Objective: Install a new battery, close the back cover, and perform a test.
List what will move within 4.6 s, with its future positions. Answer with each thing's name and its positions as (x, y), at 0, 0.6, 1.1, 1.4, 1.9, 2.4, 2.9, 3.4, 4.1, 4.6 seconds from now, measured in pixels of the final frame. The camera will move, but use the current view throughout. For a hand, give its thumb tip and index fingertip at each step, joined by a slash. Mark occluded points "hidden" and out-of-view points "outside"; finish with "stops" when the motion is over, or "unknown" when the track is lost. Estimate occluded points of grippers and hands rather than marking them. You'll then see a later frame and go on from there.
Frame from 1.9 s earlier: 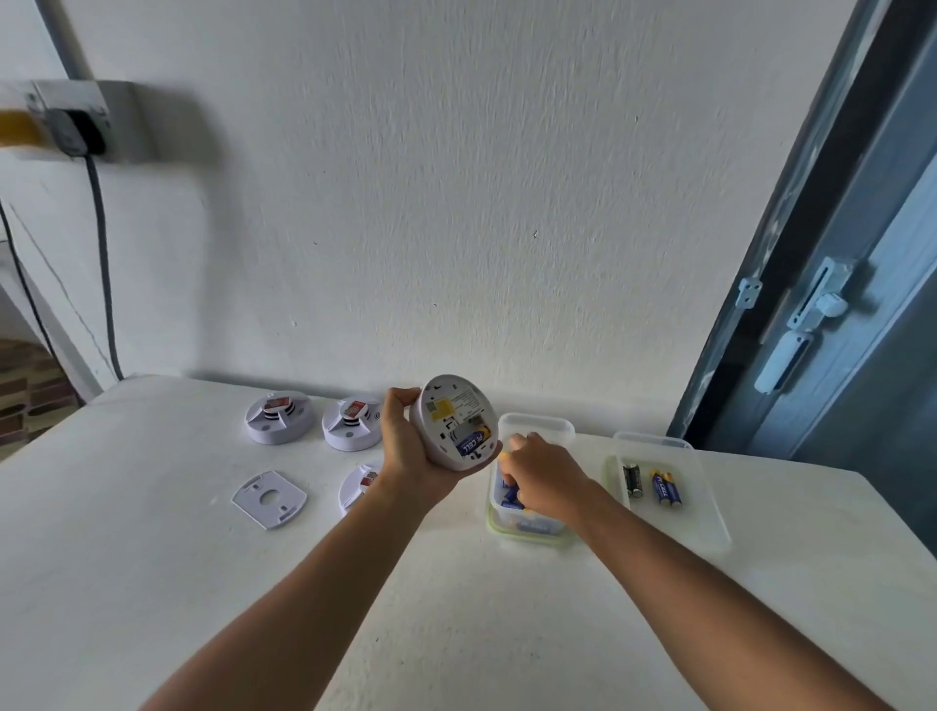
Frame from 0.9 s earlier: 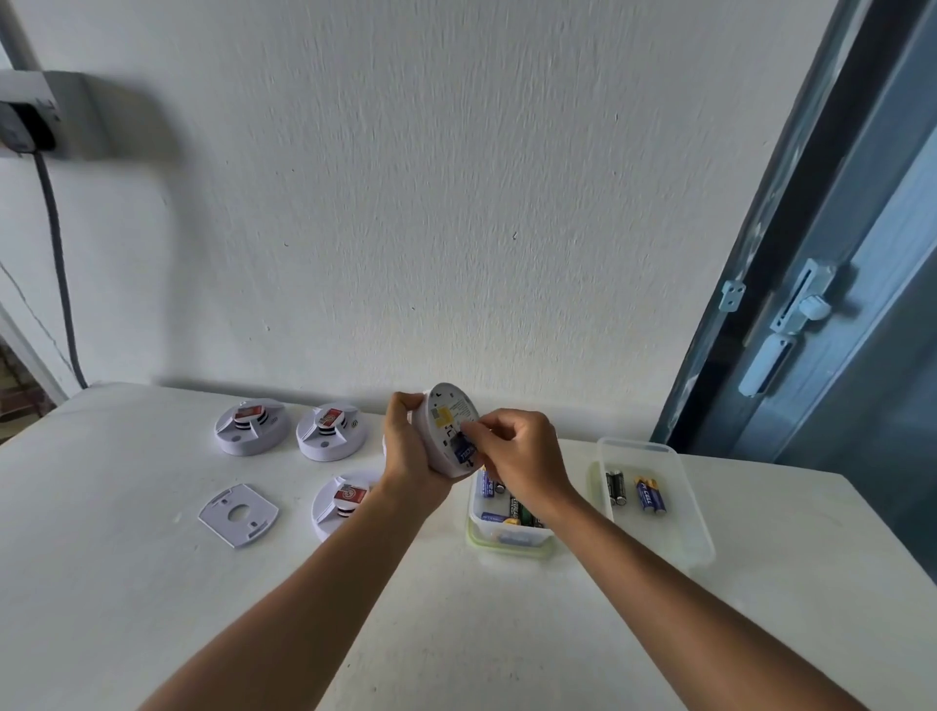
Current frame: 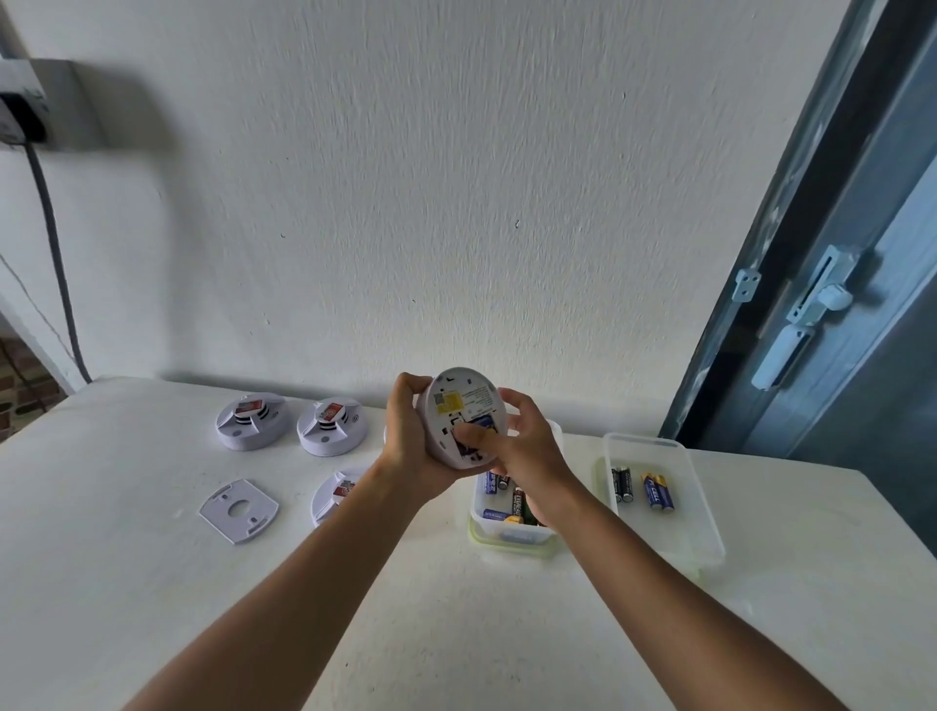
white round smoke alarm: (463, 418) (455, 432) (456, 433) (455, 435) (484, 442) (453, 455) (106, 513) (87, 539) stops
white plastic back cover: (239, 510) (239, 510) (239, 510) (239, 510) (239, 510) (239, 510) (239, 510) (211, 510) (109, 528) (110, 534)
blue and yellow AA battery: (474, 427) (457, 447) (456, 448) (459, 447) (486, 456) (460, 465) (120, 518) (103, 543) hidden hidden
left hand: (437, 387)/(486, 389) (435, 394)/(488, 410) (431, 394)/(486, 411) (428, 394)/(484, 412) (456, 402)/(512, 418) (430, 415)/(480, 428) (55, 478)/(175, 488) (8, 513)/(158, 509) (31, 513)/(147, 499) (36, 523)/(151, 503)
right hand: (449, 426)/(490, 390) (454, 434)/(451, 389) (449, 434)/(451, 390) (451, 457)/(452, 393) (494, 474)/(481, 399) (467, 441)/(449, 417) (251, 459)/(241, 456) (206, 527)/(225, 497) (89, 544)/(123, 519) (69, 541)/(122, 503)

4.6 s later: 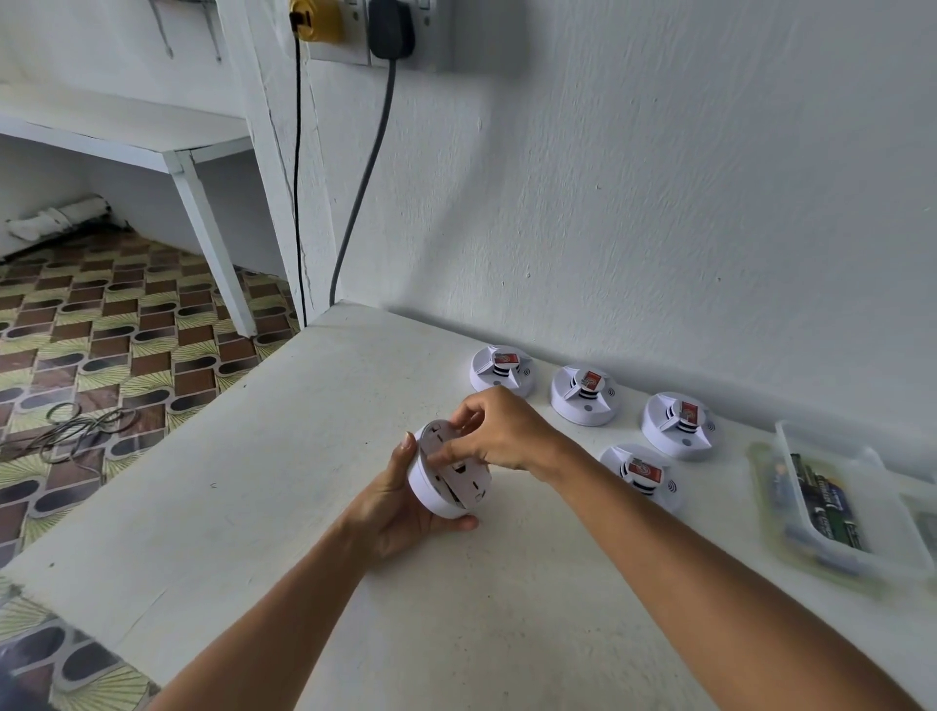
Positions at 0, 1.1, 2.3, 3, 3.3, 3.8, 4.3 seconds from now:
white round smoke alarm: (448, 469) (500, 480) (518, 492) stops
left hand: (428, 443)/(477, 441) (482, 409)/(496, 392) (475, 489)/(476, 472) stops
right hand: (423, 462)/(446, 435) (545, 425)/(490, 440) (517, 540)/(522, 455) (517, 538)/(523, 452) (529, 516)/(525, 453) (512, 542)/(521, 455) (512, 541)/(520, 455)

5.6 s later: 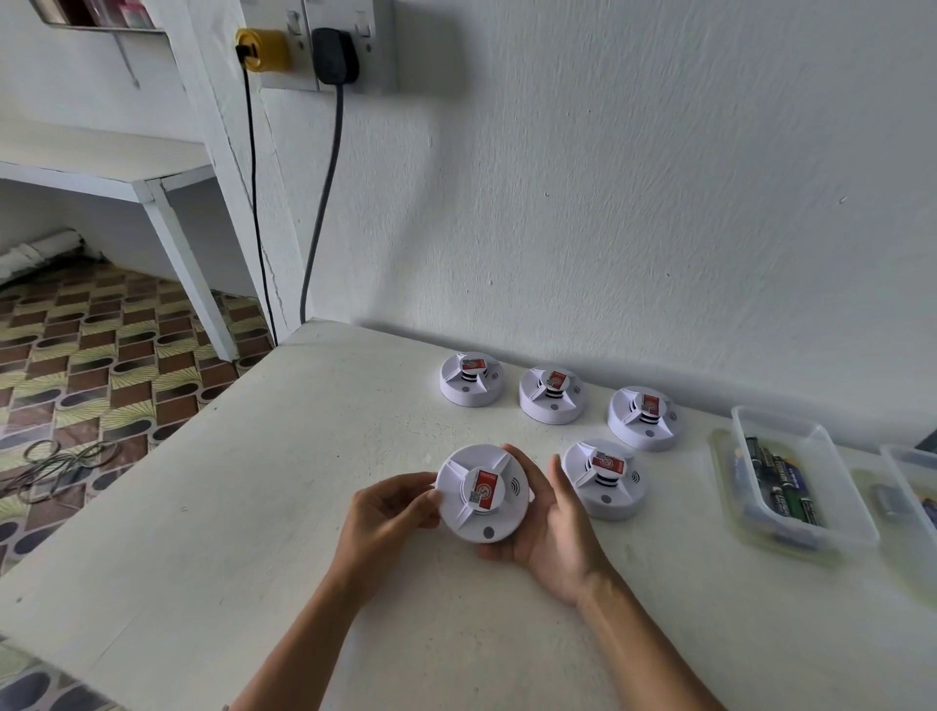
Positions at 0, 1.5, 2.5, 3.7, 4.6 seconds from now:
white round smoke alarm: (483, 493) (483, 494) (482, 493) (482, 493) (500, 440)
left hand: (442, 494)/(444, 479) (440, 495)/(445, 481) (441, 493)/(445, 480) (437, 495)/(445, 480) (523, 474)/(490, 409)
right hand: (545, 457)/(495, 450) (528, 466)/(495, 451) (524, 467)/(494, 451) (518, 465)/(490, 451) (579, 471)/(589, 425)

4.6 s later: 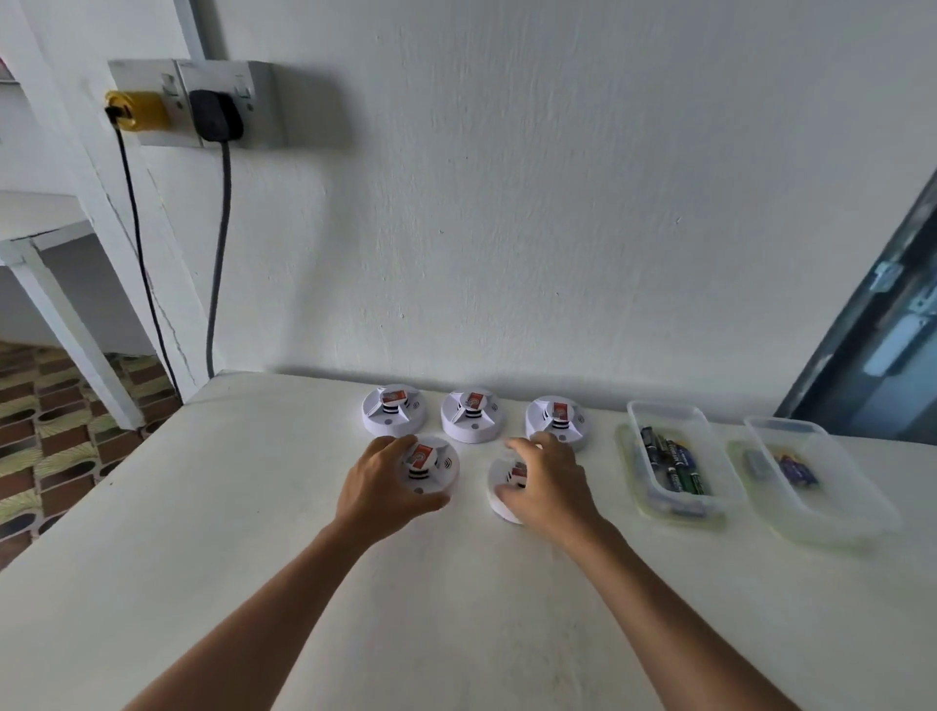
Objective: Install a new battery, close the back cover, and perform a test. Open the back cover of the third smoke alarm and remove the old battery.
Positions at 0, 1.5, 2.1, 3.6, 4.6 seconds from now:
white round smoke alarm: (394, 410) (408, 390) (394, 388) (297, 386) (789, 366)
white plastic back cover: hidden hidden (406, 392) (376, 417) (431, 417)
blue and yellow AA battery: hidden hidden hidden (318, 395) (798, 385)
blue and yellow AA battery: hidden hidden hidden (309, 386) (821, 370)
left hand: (450, 495)/(414, 437) (436, 393)/(407, 369) (386, 361)/(428, 368) (274, 364)/(321, 370) (754, 341)/(797, 354)
right hand: (501, 483)/(507, 438) (434, 388)/(440, 362) (396, 407)/(413, 369) (387, 420)/(386, 409) (774, 380)/(779, 379)

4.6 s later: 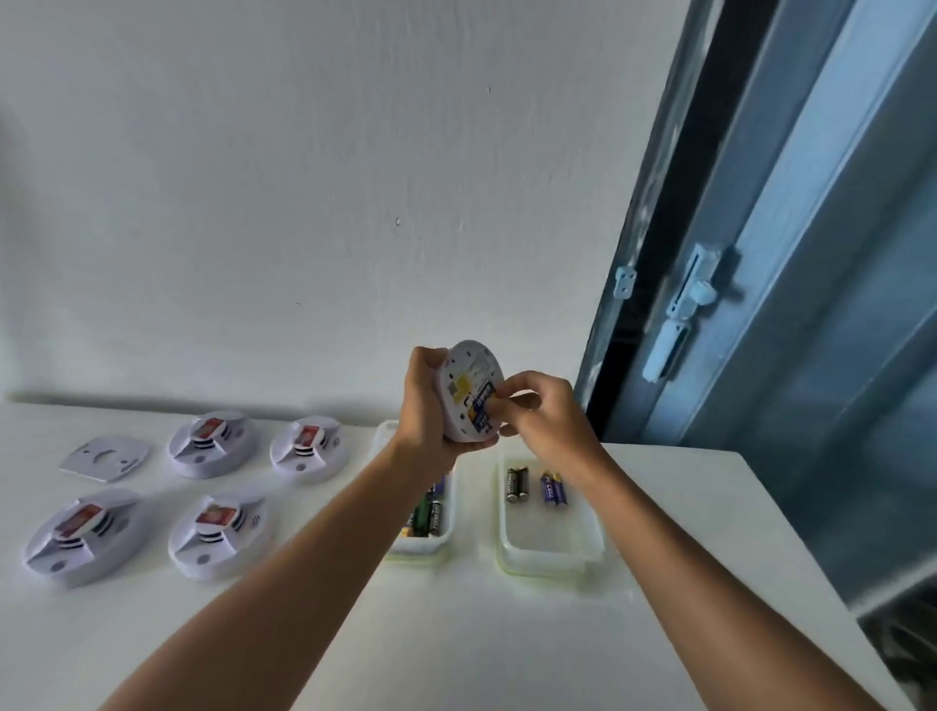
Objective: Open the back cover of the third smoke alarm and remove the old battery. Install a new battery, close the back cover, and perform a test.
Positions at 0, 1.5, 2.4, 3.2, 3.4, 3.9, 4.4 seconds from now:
white round smoke alarm: (468, 391) (485, 423) (479, 422) (457, 416) (451, 423) (383, 422) (343, 418)
blue and yellow AA battery: (483, 412) (521, 523) stops
blue and yellow AA battery: (477, 399) (498, 428) (498, 433) (536, 470) (535, 517) (531, 524) (531, 524)
left hand: (450, 361)/(494, 375) (470, 392)/(506, 402) (470, 390)/(508, 411) (442, 381)/(472, 396) (434, 390)/(468, 403) (365, 387)/(404, 399) (322, 384)/(366, 394)
right hand: (487, 402)/(496, 400) (525, 427)/(521, 415) (494, 440)/(478, 410) (532, 439)/(528, 445) (532, 481)/(532, 486) (460, 455)/(443, 459) (407, 488)/(411, 471)

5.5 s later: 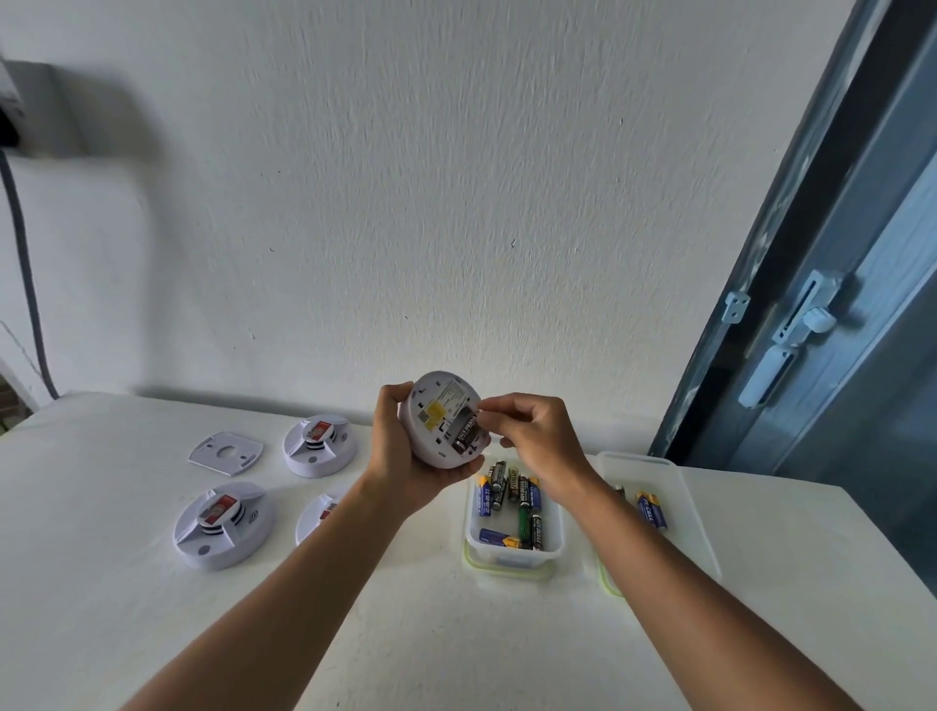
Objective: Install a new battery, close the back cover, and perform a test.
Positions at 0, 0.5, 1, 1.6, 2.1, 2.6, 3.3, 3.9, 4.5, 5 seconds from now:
black AA battery: (461, 427) (466, 427) (464, 423) (455, 430) (447, 435) (453, 438) (460, 424) (461, 428) (445, 439) (436, 439)
black AA battery: hidden hidden hidden (493, 481) (494, 431) (458, 448) (469, 436) (466, 442) (450, 453) (438, 456)
left hand: (420, 390)/(468, 399) (411, 383)/(465, 388) (413, 373)/(465, 381) (414, 384)/(454, 393) (406, 392)/(446, 399) (423, 394)/(463, 402) (416, 389)/(466, 399) (418, 385)/(473, 405) (431, 372)/(478, 417) (432, 371)/(485, 419)
right hand: (477, 414)/(476, 405) (478, 405)/(476, 396) (504, 435)/(475, 396) (516, 479)/(502, 472) (490, 425)/(492, 411) (450, 420)/(460, 426) (431, 449)/(492, 390) (428, 452)/(442, 405) (447, 422)/(445, 406) (445, 438)/(440, 402)

